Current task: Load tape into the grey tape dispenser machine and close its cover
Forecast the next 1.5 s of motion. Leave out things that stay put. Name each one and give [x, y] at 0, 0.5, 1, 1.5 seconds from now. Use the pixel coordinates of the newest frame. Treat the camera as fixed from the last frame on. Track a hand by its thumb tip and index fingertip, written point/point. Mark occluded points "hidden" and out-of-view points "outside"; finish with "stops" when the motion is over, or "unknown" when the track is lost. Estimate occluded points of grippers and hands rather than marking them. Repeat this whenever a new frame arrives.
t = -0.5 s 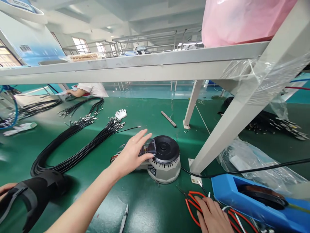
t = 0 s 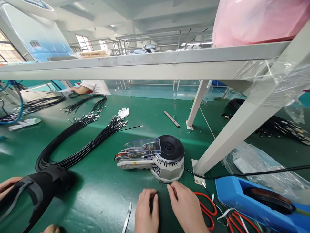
left hand: [156, 196]/[158, 197] [133, 160]/[125, 139] [128, 164]/[128, 139] [128, 164]/[128, 140]
right hand: [170, 184]/[171, 195] [165, 183]/[163, 188] [169, 184]/[167, 190] [171, 185]/[169, 190]

